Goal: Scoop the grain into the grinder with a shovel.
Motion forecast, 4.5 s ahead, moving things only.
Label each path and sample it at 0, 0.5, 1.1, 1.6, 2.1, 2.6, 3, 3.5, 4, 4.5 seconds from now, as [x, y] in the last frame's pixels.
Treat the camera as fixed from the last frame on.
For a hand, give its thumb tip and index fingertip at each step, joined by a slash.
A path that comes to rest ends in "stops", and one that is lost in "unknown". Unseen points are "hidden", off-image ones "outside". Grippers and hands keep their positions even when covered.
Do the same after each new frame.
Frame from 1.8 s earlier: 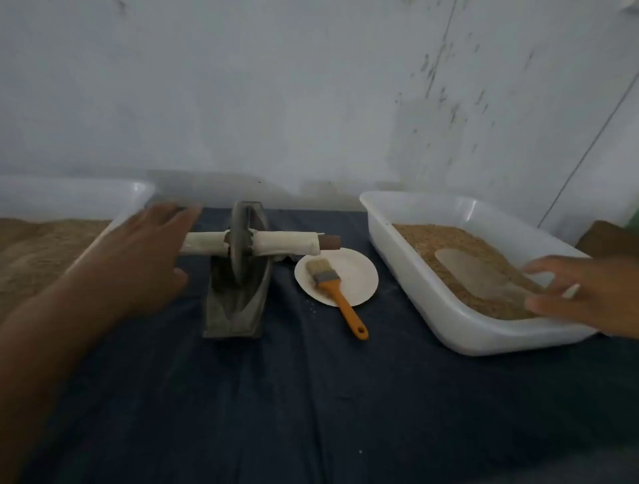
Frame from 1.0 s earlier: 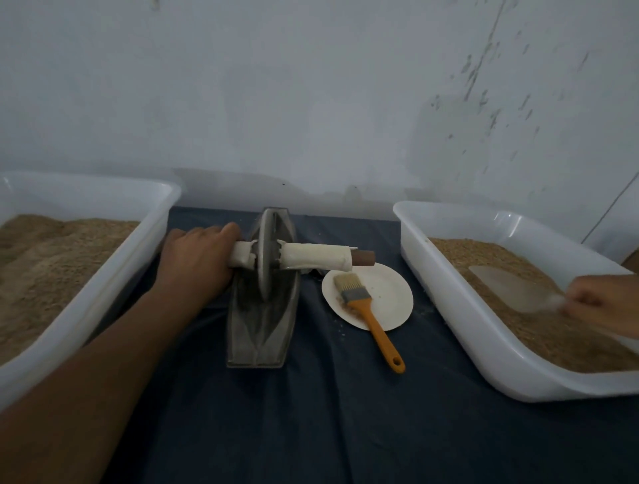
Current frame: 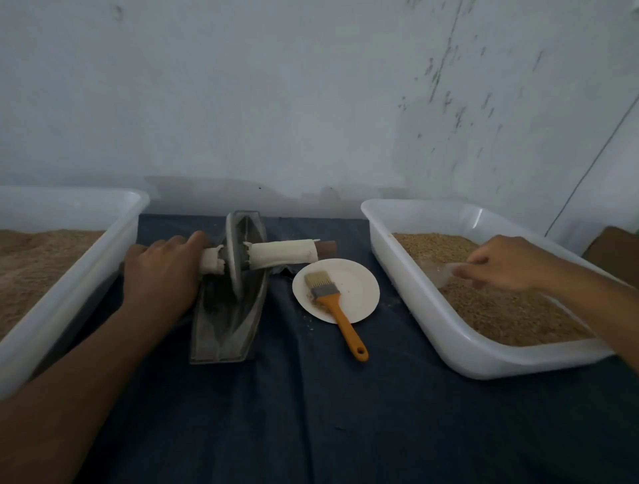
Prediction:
translucent plastic scoop: [439, 273] [417, 253] [416, 229] [431, 227] [382, 223] [287, 259] [275, 246] [277, 241] [482, 270] [425, 262]
metal grinding wheel with wrapped wooden handle: [235, 257] [246, 257] [245, 259] [242, 251] [231, 210] [232, 200] [227, 194] [227, 195] [234, 202] [229, 212]
left hand: [199, 270]/[200, 254] [203, 272]/[205, 262] [210, 263]/[206, 256] [209, 260]/[205, 254] [196, 224]/[192, 214] [193, 214]/[191, 202] [190, 211]/[189, 198] [191, 213]/[189, 200] [199, 216]/[195, 207] [197, 228]/[190, 219]
right hand: [449, 266]/[468, 285] [419, 252]/[444, 272] [446, 237]/[463, 259] [475, 227]/[478, 248] [454, 230]/[444, 235] [324, 256]/[325, 261] [297, 239]/[310, 238] [306, 236]/[334, 246] [539, 271]/[557, 283] [428, 256]/[449, 278]

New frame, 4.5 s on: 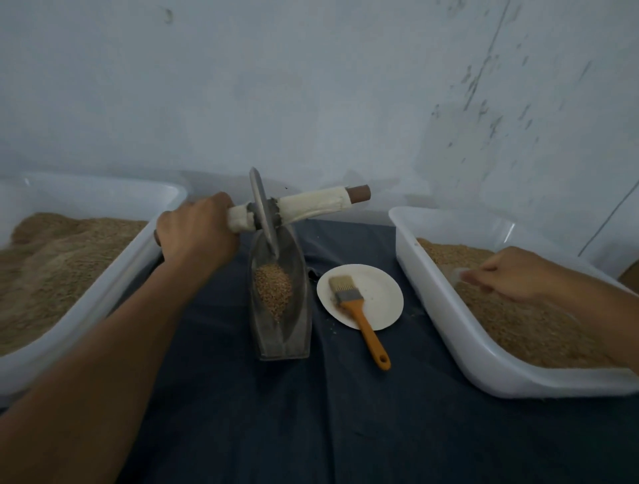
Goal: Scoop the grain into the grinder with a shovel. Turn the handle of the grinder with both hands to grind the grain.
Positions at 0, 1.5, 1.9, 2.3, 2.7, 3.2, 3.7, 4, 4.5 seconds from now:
translucent plastic scoop: [454, 275] [312, 258] [345, 237] [449, 272] [518, 295] stops
metal grinding wheel with wrapped wooden handle: [265, 213] [262, 205] [264, 208] [270, 235] [274, 250] [276, 255] [272, 260] [267, 263] [272, 272]
boat-shaped metal grinder trough: [280, 293] [280, 293] [280, 293] [280, 293] [280, 293] [280, 293] [273, 298] [271, 305] [271, 305]
left hand: [232, 226]/[227, 217] [228, 219]/[224, 208] [224, 222]/[224, 208] [225, 245]/[230, 234] [229, 257]/[235, 247] [234, 264]/[238, 250] [227, 268]/[232, 254] [225, 273]/[227, 259] [228, 281]/[225, 262]
right hand: [458, 270]/[478, 294] [332, 257]/[362, 257] [372, 232]/[401, 245] unknown

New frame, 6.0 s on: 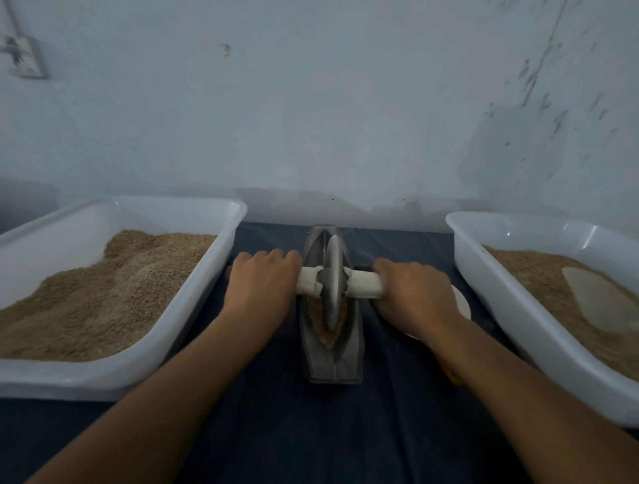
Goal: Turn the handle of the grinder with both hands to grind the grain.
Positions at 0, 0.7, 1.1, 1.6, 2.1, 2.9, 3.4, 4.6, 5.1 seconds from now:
metal grinding wheel with wrapped wooden handle: [334, 281] [330, 263] [330, 255] [336, 294] [332, 261] [333, 290] [330, 262] [328, 275] [331, 258]
left hand: [282, 285]/[288, 271] [281, 259]/[286, 248] [286, 252]/[291, 243] [290, 295]/[293, 275] [289, 256]/[293, 247] [280, 294]/[287, 277] [284, 262]/[289, 255] [285, 282]/[284, 271] [291, 256]/[293, 249]
right hand: [368, 289]/[380, 280] [367, 277]/[366, 264] [364, 272]/[366, 261] [370, 307]/[383, 293] [363, 280]/[367, 272] [366, 299]/[380, 286] [363, 277]/[369, 270] [359, 281]/[373, 270] [362, 275]/[371, 269]

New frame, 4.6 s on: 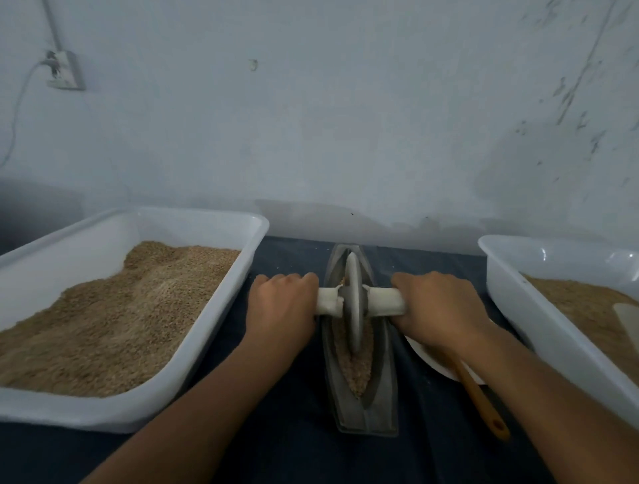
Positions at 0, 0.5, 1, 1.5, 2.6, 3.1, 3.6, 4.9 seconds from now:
metal grinding wheel with wrapped wooden handle: [353, 301] [356, 281] [359, 319] [354, 298] [359, 324] [355, 283] [352, 302] [355, 292]
left hand: [306, 306]/[307, 295] [313, 278]/[316, 271] [315, 321]/[311, 306] [301, 300]/[309, 278] [317, 330]/[313, 308] [310, 279]/[313, 272] [306, 302]/[313, 285] [308, 292]/[315, 277]
right hand: [386, 309]/[403, 299] [388, 301]/[398, 295] [402, 334]/[413, 319] [388, 308]/[402, 297] [408, 347]/[417, 328] [388, 298]/[401, 293] [386, 308]/[400, 299] [387, 304]/[400, 297]

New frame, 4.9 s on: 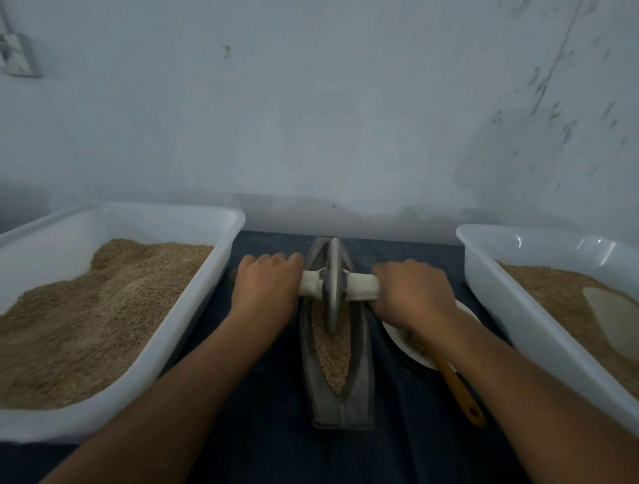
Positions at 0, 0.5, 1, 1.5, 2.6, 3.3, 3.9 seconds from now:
metal grinding wheel with wrapped wooden handle: [334, 284] [342, 318] [335, 275] [335, 291] [339, 268] [342, 317] [334, 268]
left hand: [287, 286]/[293, 270] [289, 325]/[293, 306] [289, 270]/[293, 262] [288, 295]/[293, 272] [294, 260]/[298, 258] [280, 326]/[294, 300] [291, 262]/[295, 256]
right hand: [367, 295]/[379, 288] [387, 338]/[396, 319] [366, 290]/[376, 285] [367, 301]/[382, 289] [368, 293]/[378, 289] [387, 339]/[399, 323] [365, 284]/[376, 278]

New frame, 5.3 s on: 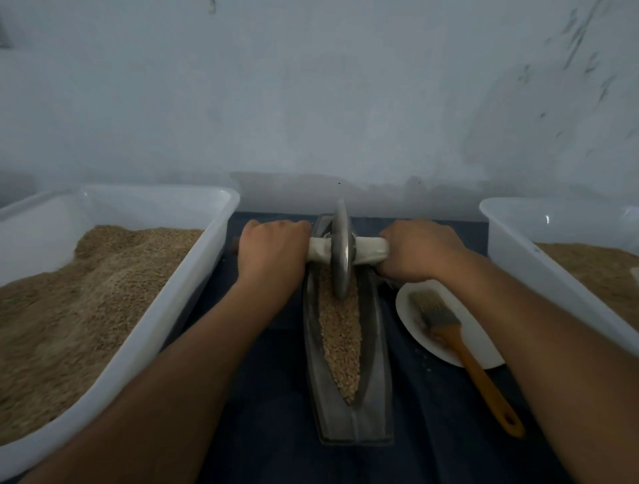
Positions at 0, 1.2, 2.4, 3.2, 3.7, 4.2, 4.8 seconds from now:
metal grinding wheel with wrapped wooden handle: [341, 250] [337, 265] [339, 296] [342, 265] [350, 306] [343, 261] [344, 282]
left hand: [293, 246]/[299, 241] [290, 274]/[292, 259] [282, 316]/[291, 300] [293, 267]/[297, 252] [295, 329]/[305, 274] [296, 260]/[299, 247] [292, 291]/[299, 257]
right hand: [372, 264]/[389, 260] [376, 272]/[386, 260] [385, 304]/[388, 284] [381, 278]/[384, 254] [398, 332]/[397, 301] [379, 272]/[374, 248] [382, 300]/[373, 254]

